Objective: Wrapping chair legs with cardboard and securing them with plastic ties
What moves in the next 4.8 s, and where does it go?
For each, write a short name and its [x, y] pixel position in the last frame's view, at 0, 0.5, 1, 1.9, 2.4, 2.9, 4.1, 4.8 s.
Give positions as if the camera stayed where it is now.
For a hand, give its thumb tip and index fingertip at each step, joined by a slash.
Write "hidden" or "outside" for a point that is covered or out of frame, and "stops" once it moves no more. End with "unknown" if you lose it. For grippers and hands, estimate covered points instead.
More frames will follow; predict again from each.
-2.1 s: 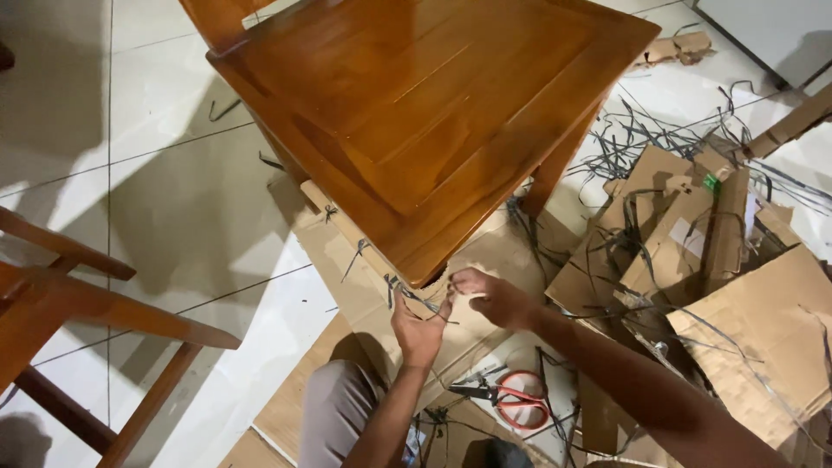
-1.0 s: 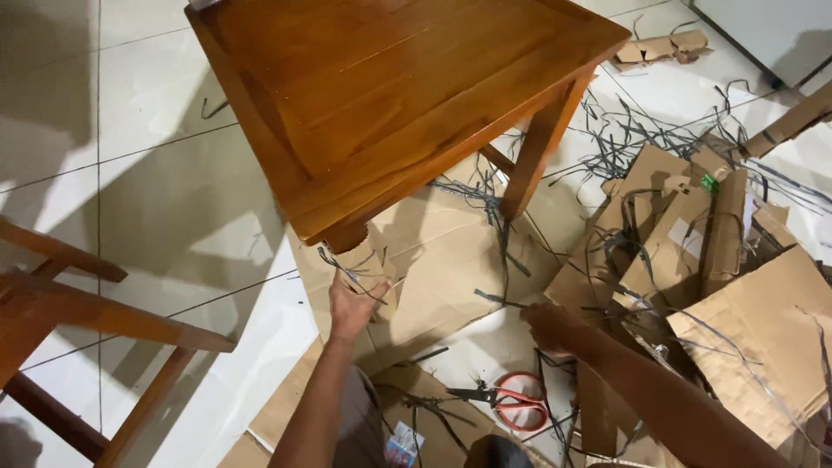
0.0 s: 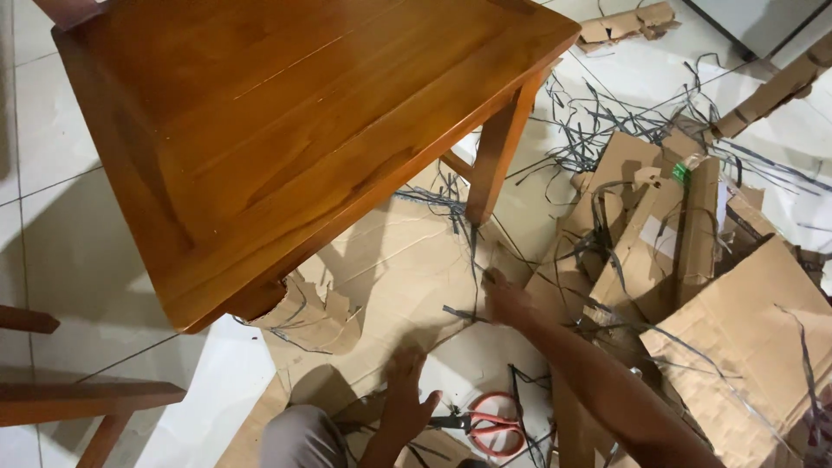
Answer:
dark plastic tie: [474, 270] [471, 278] [421, 381] [333, 441] [298, 466] [298, 450] [337, 345] [346, 334]
left hand: [438, 397]/[425, 356] [436, 394]/[430, 368] [435, 393]/[444, 391] [348, 432]/[338, 431] [310, 446]/[304, 464] [276, 442]/[289, 429] [324, 359]/[280, 318] [337, 333]/[312, 307]
right hand: [491, 296]/[485, 285] [480, 312]/[474, 309] [435, 418]/[441, 404] [373, 430]/[376, 422] outside/[326, 458] [341, 440]/[343, 442] [332, 345]/[343, 313] [354, 321]/[348, 302]

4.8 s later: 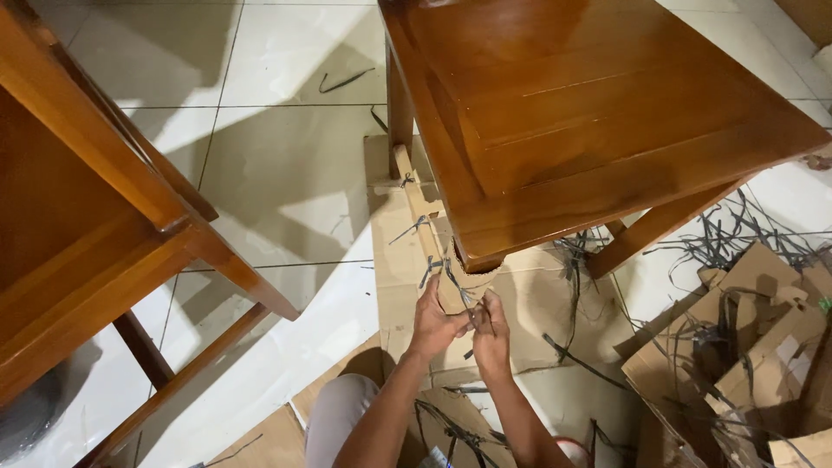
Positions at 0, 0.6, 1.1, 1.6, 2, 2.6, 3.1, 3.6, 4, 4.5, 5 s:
dark plastic tie: [476, 316] [478, 317] [477, 313] [475, 312] [478, 307] [483, 301] [482, 301] [476, 300] [447, 294] stops
left hand: [477, 312]/[461, 282] [473, 316]/[444, 257] [476, 312]/[440, 247] [473, 311]/[442, 280] [470, 309]/[440, 273] [483, 314]/[452, 264] [479, 317]/[453, 257] [471, 317]/[452, 261] [473, 320]/[439, 266] [433, 276]/[431, 276] [430, 293]/[434, 301]
right hand: [480, 307]/[477, 289] [483, 298]/[468, 289] [476, 300]/[465, 286] [475, 299]/[466, 280] [475, 289]/[461, 281] [483, 299]/[474, 305] [485, 300]/[478, 304] [467, 290]/[459, 283] [473, 296]/[471, 294] [472, 292]/[470, 291] [478, 288]/[474, 284]

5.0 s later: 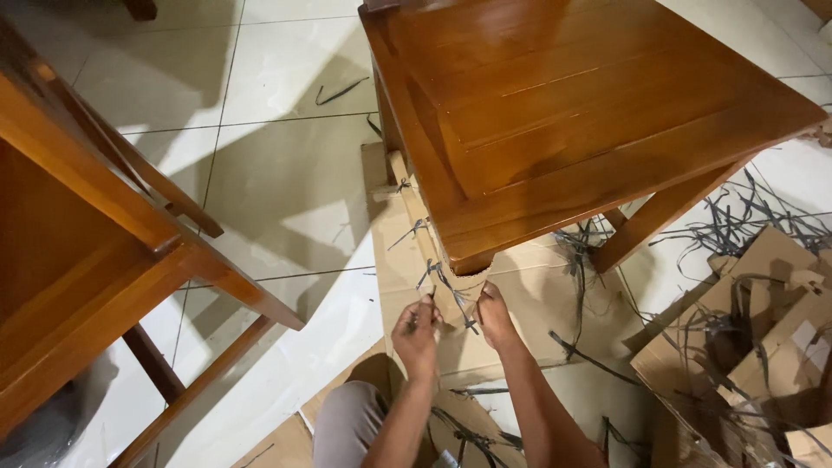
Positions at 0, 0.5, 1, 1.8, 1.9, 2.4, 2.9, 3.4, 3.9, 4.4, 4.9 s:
dark plastic tie: [450, 299] [456, 310] [455, 322] [453, 325] [454, 326] [454, 325] [445, 318] [444, 316] [444, 317] [447, 321] [453, 326]
left hand: [426, 301]/[431, 309] [437, 318]/[441, 320] [449, 324]/[454, 327] [456, 326]/[454, 332] [458, 330]/[454, 331] [458, 338]/[454, 326] [449, 335]/[449, 327] [443, 327]/[445, 330] [438, 332]/[442, 329] [442, 333]/[445, 334] [444, 337]/[449, 335]
right hand: [477, 293]/[473, 289] [478, 308]/[479, 300] [470, 328]/[463, 328] [457, 347]/[454, 336] [454, 348]/[452, 344] [473, 332]/[470, 337] [448, 321]/[456, 327] [450, 330]/[453, 329] [447, 336]/[445, 331] [458, 347]/[454, 329] [468, 350]/[465, 336]

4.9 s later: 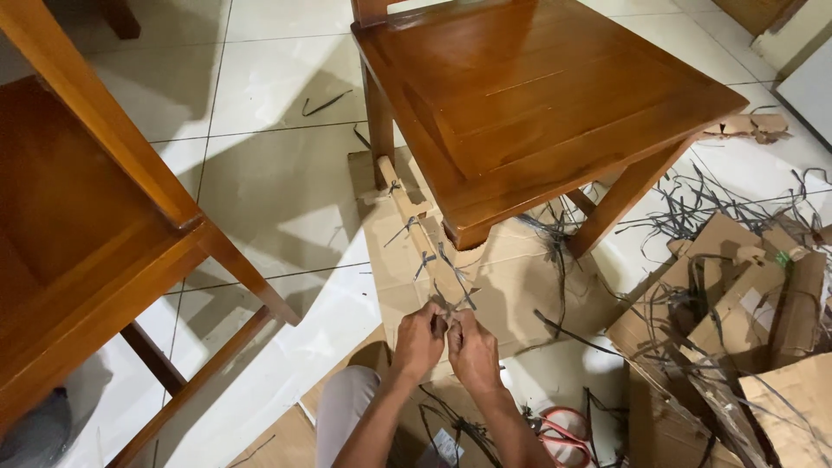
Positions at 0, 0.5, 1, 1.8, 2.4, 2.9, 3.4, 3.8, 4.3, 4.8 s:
left hand: [438, 320]/[442, 318] [432, 325]/[436, 323] [429, 311]/[433, 313] [434, 300]/[443, 306] [440, 319]/[442, 319] [429, 307]/[430, 312] [430, 301]/[430, 308] [424, 299]/[427, 306] [428, 305]/[431, 312] [424, 302]/[427, 305]
right hand: [460, 331]/[457, 318] [459, 323]/[451, 310] [445, 314]/[443, 313] [447, 312]/[445, 312] [451, 317]/[446, 316] [452, 322]/[445, 320] [447, 321]/[439, 319] [460, 313]/[448, 318] stops

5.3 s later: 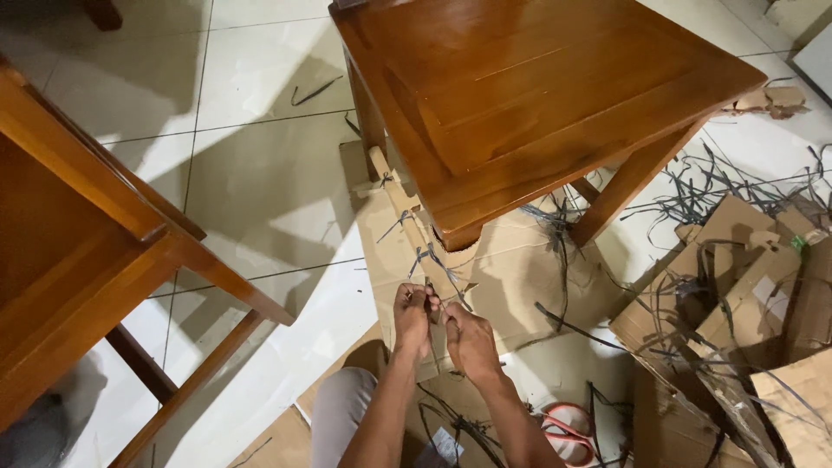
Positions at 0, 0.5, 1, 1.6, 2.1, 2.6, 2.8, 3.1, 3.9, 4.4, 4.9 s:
left hand: [419, 286]/[423, 289] [422, 295]/[429, 300] [432, 307]/[439, 313] [433, 311]/[434, 312] [434, 318]/[437, 314] [444, 321]/[443, 318] [436, 310]/[438, 308] [437, 309]/[436, 303] [435, 305]/[434, 304] stops
right hand: [452, 323]/[445, 325] [453, 323]/[446, 326] [457, 323]/[445, 318] [456, 313]/[453, 305] [451, 317]/[447, 300] [446, 318]/[445, 303] [443, 315]/[445, 304] [445, 313]/[442, 303] [447, 309]/[450, 307] [444, 312]/[446, 302] [440, 319]/[439, 307]

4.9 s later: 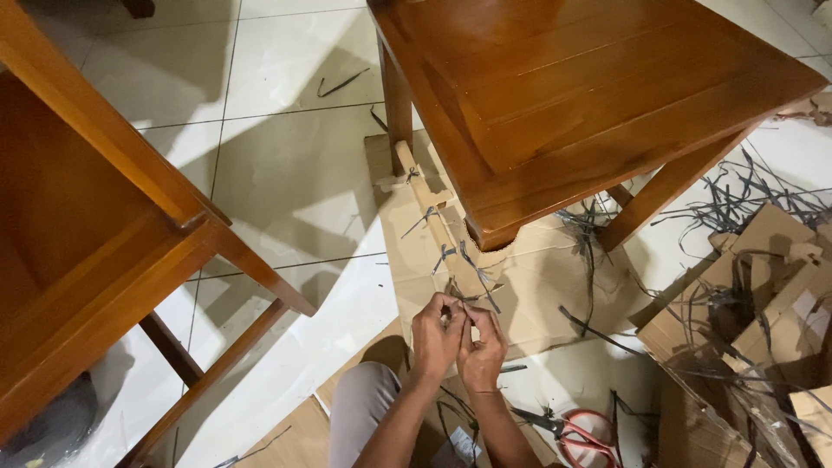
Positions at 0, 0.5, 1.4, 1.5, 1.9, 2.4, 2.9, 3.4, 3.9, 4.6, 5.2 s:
left hand: [457, 309]/[456, 310] [460, 311]/[461, 307] [460, 311]/[463, 311] [458, 321]/[462, 312] [458, 329]/[461, 315] [458, 338]/[464, 314] [459, 314]/[459, 303] [460, 307]/[461, 302] stops
right hand: [463, 319]/[463, 308] [469, 320]/[472, 308] [466, 318]/[466, 306] [466, 320]/[466, 307] [467, 319]/[464, 307] [473, 316]/[471, 308] [471, 312]/[465, 307] [471, 312]/[467, 306] [470, 316]/[467, 316] [473, 326]/[474, 322] [475, 322]/[472, 321]

